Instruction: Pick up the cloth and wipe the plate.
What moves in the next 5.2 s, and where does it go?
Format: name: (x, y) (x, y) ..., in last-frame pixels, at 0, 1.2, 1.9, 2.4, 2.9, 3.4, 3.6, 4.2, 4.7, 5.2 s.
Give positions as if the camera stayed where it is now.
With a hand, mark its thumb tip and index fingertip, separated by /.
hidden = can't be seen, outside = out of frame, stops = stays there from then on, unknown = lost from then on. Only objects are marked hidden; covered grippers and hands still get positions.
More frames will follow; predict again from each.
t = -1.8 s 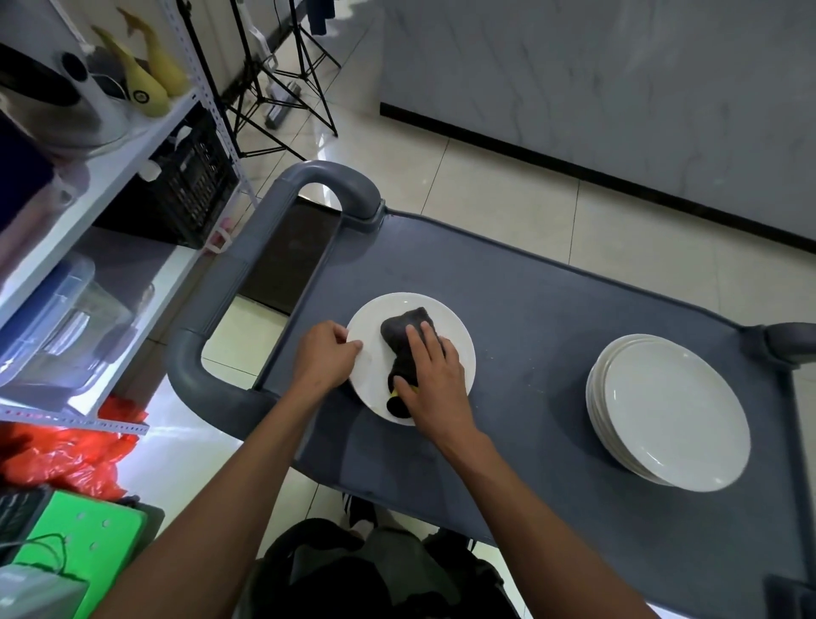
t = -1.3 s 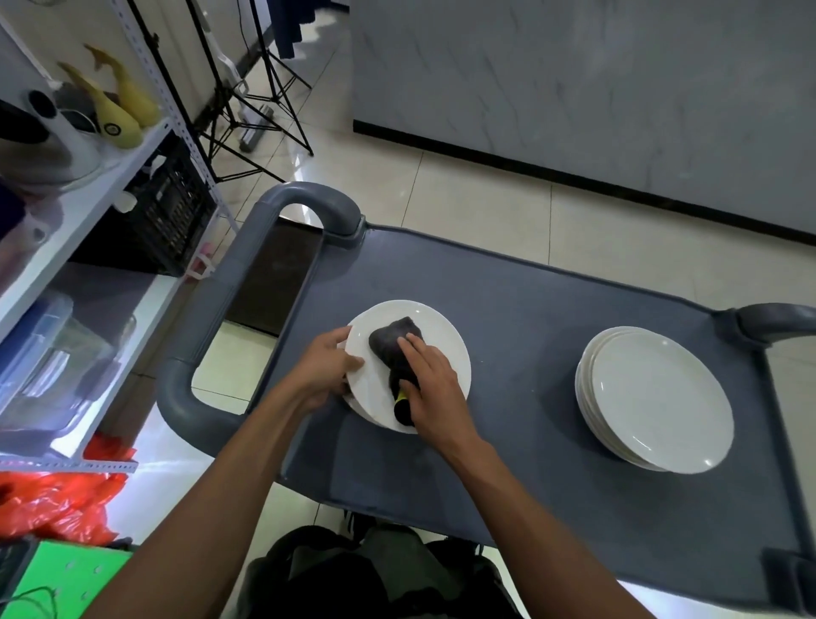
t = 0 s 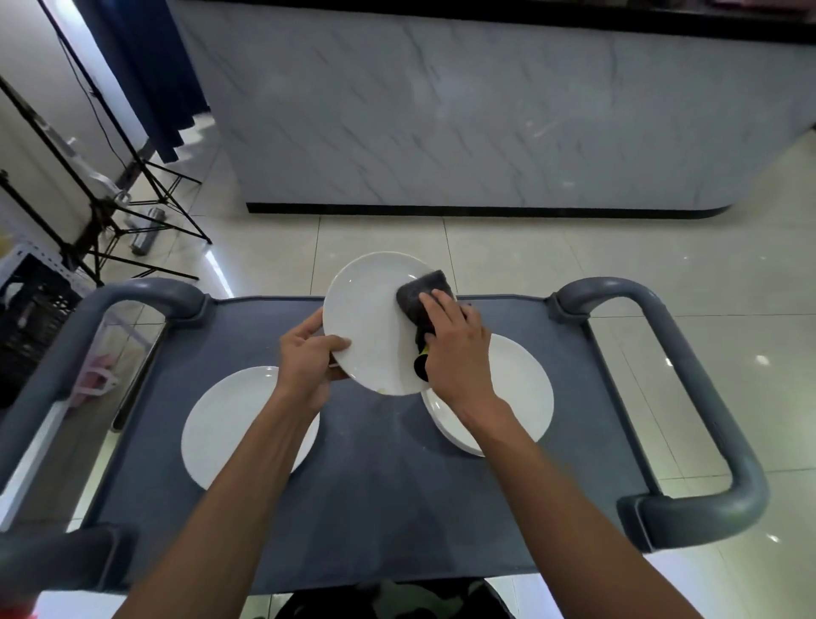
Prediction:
gray and yellow cloth: (423, 313) (472, 294) (409, 326) (428, 305) (467, 294) (415, 372) (428, 363) (493, 291) (484, 302) (491, 328)
white round plate: (385, 323) (428, 320) (452, 341) (466, 351) (435, 335) (419, 324) (422, 321) (447, 337) (438, 346) (433, 353)
left hand: (348, 347)/(345, 304) (388, 352)/(391, 311) (405, 372)/(408, 329) (416, 377)/(421, 332) (394, 369)/(391, 320) (374, 357)/(369, 316) (377, 356)/(374, 315) (404, 371)/(404, 319) (387, 382)/(392, 329) (383, 381)/(397, 330)
right hand: (434, 338)/(427, 294) (481, 316)/(478, 279) (432, 353)/(406, 317) (445, 338)/(426, 294) (484, 323)/(467, 282) (433, 393)/(412, 356) (447, 384)/(428, 348) (502, 305)/(503, 267) (489, 282)/(494, 247) (478, 317)/(485, 268)

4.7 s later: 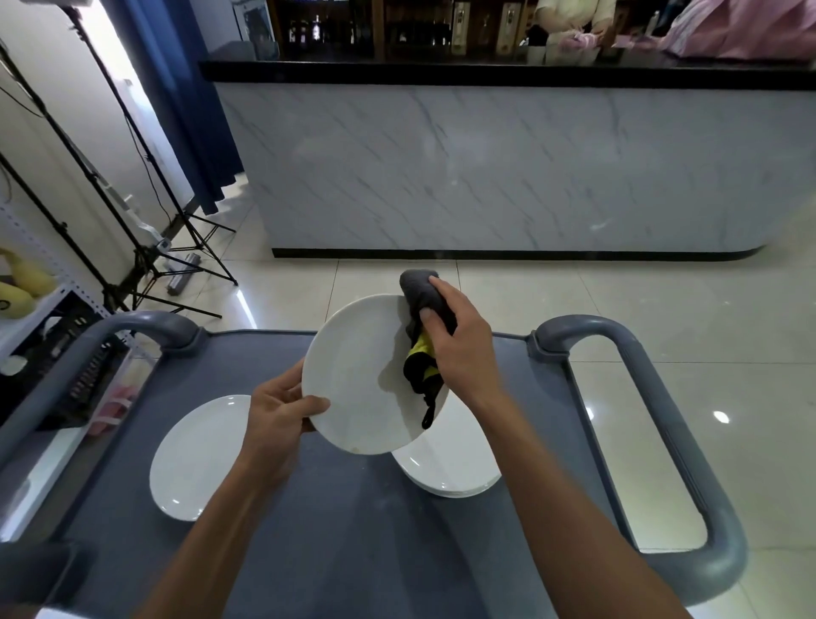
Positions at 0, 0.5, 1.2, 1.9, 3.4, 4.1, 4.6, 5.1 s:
gray and yellow cloth: (422, 332) (427, 357) (449, 361) (452, 380) (401, 393) (372, 358) (403, 344) (406, 357)
white round plate: (375, 374) (368, 380) (389, 372) (391, 375) (380, 371) (387, 384) (366, 362) (345, 339)
left hand: (326, 407)/(331, 356) (321, 406)/(331, 356) (335, 394)/(346, 370) (348, 386)/(367, 392) (342, 379)/(349, 364) (355, 391)/(361, 374) (322, 376)/(331, 358) (299, 360)/(308, 340)
right hand: (425, 313)/(431, 280) (413, 346)/(421, 299) (443, 343)/(451, 321) (451, 366)/(455, 352) (410, 404)/(404, 371) (381, 355)/(373, 321) (407, 306)/(409, 283) (407, 343)/(419, 297)

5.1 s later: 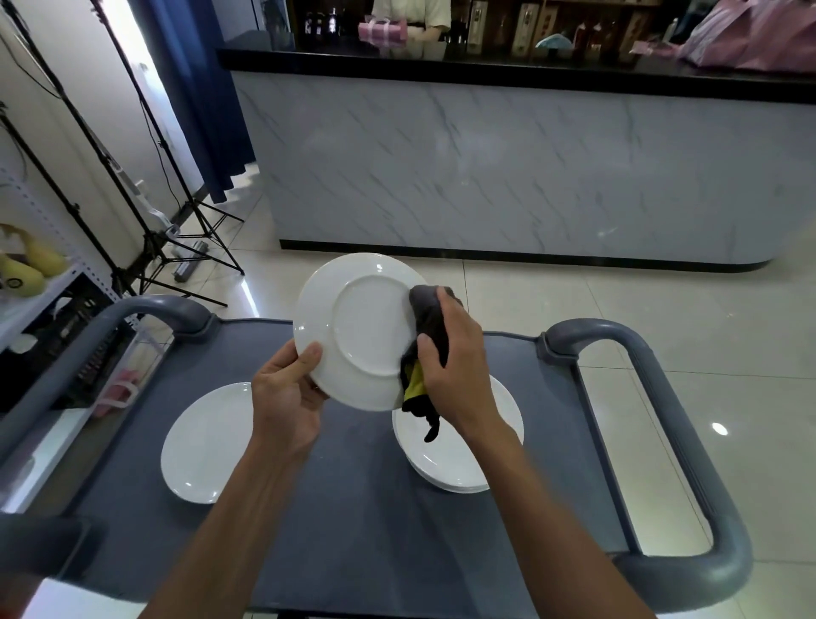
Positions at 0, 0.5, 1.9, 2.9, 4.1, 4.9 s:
gray and yellow cloth: (423, 351) (374, 362) (375, 321) (456, 367) (542, 422) (512, 444)
white round plate: (365, 331) (373, 316) (387, 368) (400, 369) (462, 394) (453, 417)
left hand: (319, 348)/(328, 330) (325, 337)/(331, 320) (354, 363)/(361, 349) (368, 364)/(372, 346) (442, 430)/(462, 431) (434, 475)/(459, 463)
right hand: (426, 338)/(439, 292) (382, 381)/(375, 340) (388, 333)/(369, 295) (473, 347)/(458, 317) (562, 409)/(557, 378) (528, 437)/(519, 407)

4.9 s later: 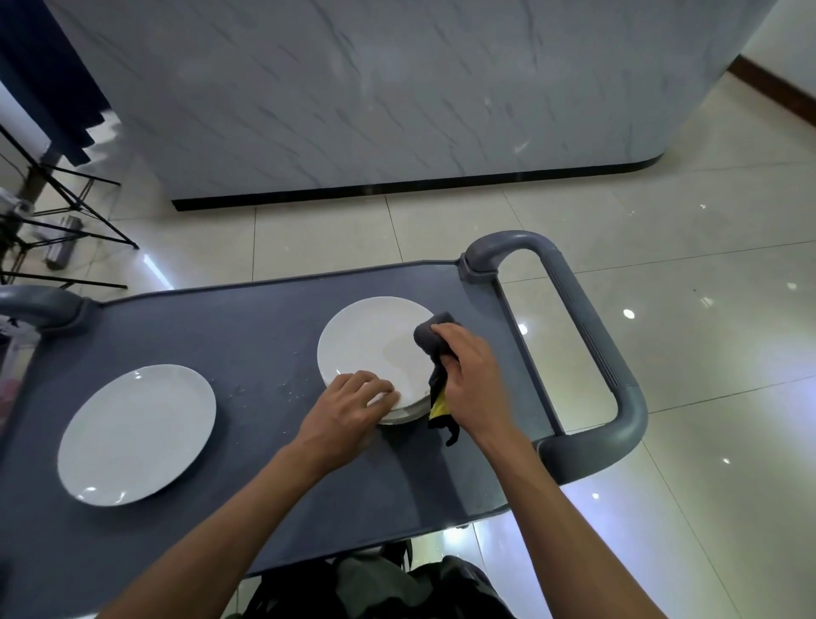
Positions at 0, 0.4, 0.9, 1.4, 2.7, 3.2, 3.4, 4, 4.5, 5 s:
gray and yellow cloth: (437, 368) (430, 369) (390, 359) (210, 382) (108, 430) (102, 424) (97, 431) (88, 371) (156, 327) (78, 383)
white round plate: (136, 434) (136, 434) (136, 434) (136, 434) (136, 434) (137, 427) (138, 429) (154, 406) (127, 365) (108, 334)
left hand: (369, 414)/(391, 397) (371, 412)/(392, 398) (348, 407)/(358, 396) (150, 425)/(162, 406) (85, 467)/(72, 459) (76, 461)/(66, 446) (80, 464)/(90, 428) (86, 450)/(99, 403) (64, 413)/(72, 365) (54, 389)/(48, 345)
right hand: (452, 358)/(440, 331) (443, 359)/(431, 333) (405, 352)/(390, 325) (225, 373)/(198, 347) (111, 461)/(120, 401) (117, 453)/(113, 399) (122, 459)/(103, 411) (118, 396)/(91, 353) (178, 353)/(159, 306) (107, 414)/(79, 361)

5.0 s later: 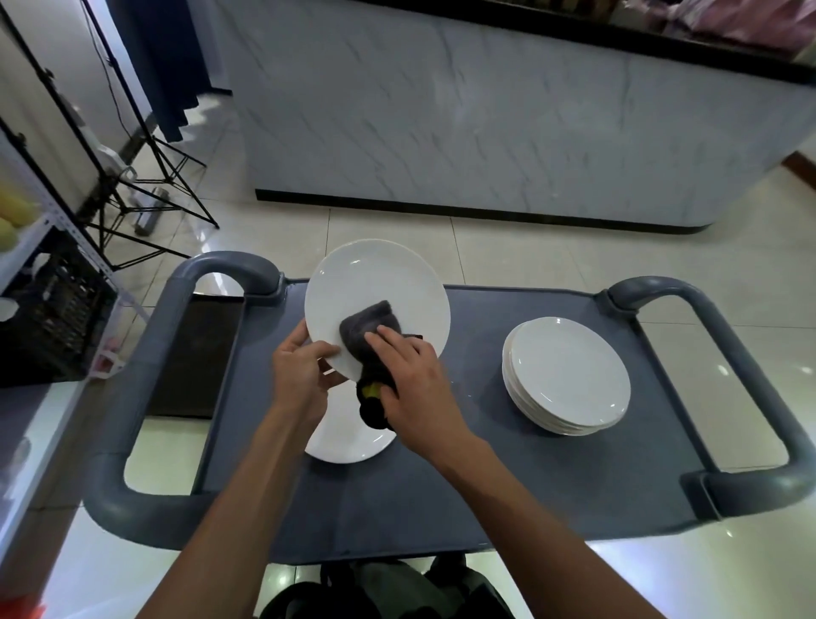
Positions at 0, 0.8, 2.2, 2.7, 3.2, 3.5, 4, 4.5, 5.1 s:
gray and yellow cloth: (370, 351) (419, 281) (434, 295) (389, 359) (410, 345) (450, 304) (449, 302) (452, 320) (466, 314)
white round plate: (377, 311) (398, 330) (395, 331) (394, 326) (391, 324) (392, 330) (383, 328) (381, 338) (399, 328)
left hand: (338, 352)/(338, 313) (355, 365)/(364, 322) (352, 363)/(355, 315) (349, 353)/(348, 309) (345, 353)/(344, 310) (348, 361)/(348, 310) (339, 362)/(338, 310) (334, 363)/(336, 317) (337, 346)/(355, 333)
right hand: (390, 382)/(374, 332) (442, 310)/(424, 263) (455, 326)/(435, 284) (410, 394)/(391, 346) (427, 385)/(416, 335) (466, 341)/(459, 292) (451, 299)/(473, 249) (437, 323)/(455, 263) (454, 316)/(465, 268)

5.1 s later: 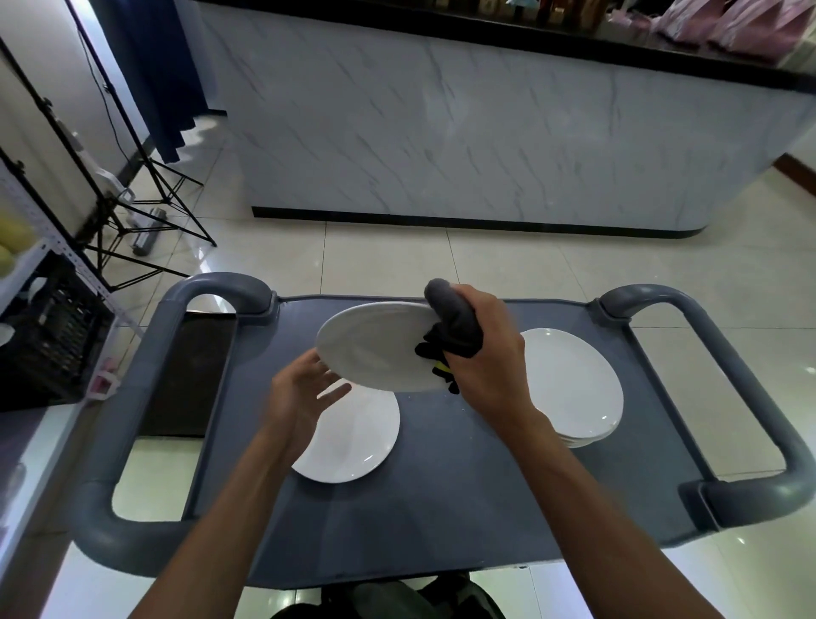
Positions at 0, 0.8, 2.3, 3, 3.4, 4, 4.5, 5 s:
gray and yellow cloth: (450, 332) (438, 363) (377, 339) (404, 317) (434, 338) (384, 358) (365, 377) (438, 357)
white round plate: (386, 346) (376, 362) (397, 354) (388, 361) (375, 358) (355, 325) (369, 336) (375, 337)
left hand: (325, 366)/(343, 352) (338, 359)/(347, 357) (367, 362)/(374, 340) (355, 370)/(356, 348) (333, 369)/(337, 349) (319, 345)/(320, 323) (332, 352)/(337, 333) (334, 360)/(338, 337)
right hand: (440, 334)/(447, 286) (441, 366)/(444, 340) (392, 360)/(378, 312) (421, 321)/(401, 279) (453, 331)/(434, 289) (405, 387)/(385, 342) (388, 410)/(366, 366) (459, 378)/(447, 324)

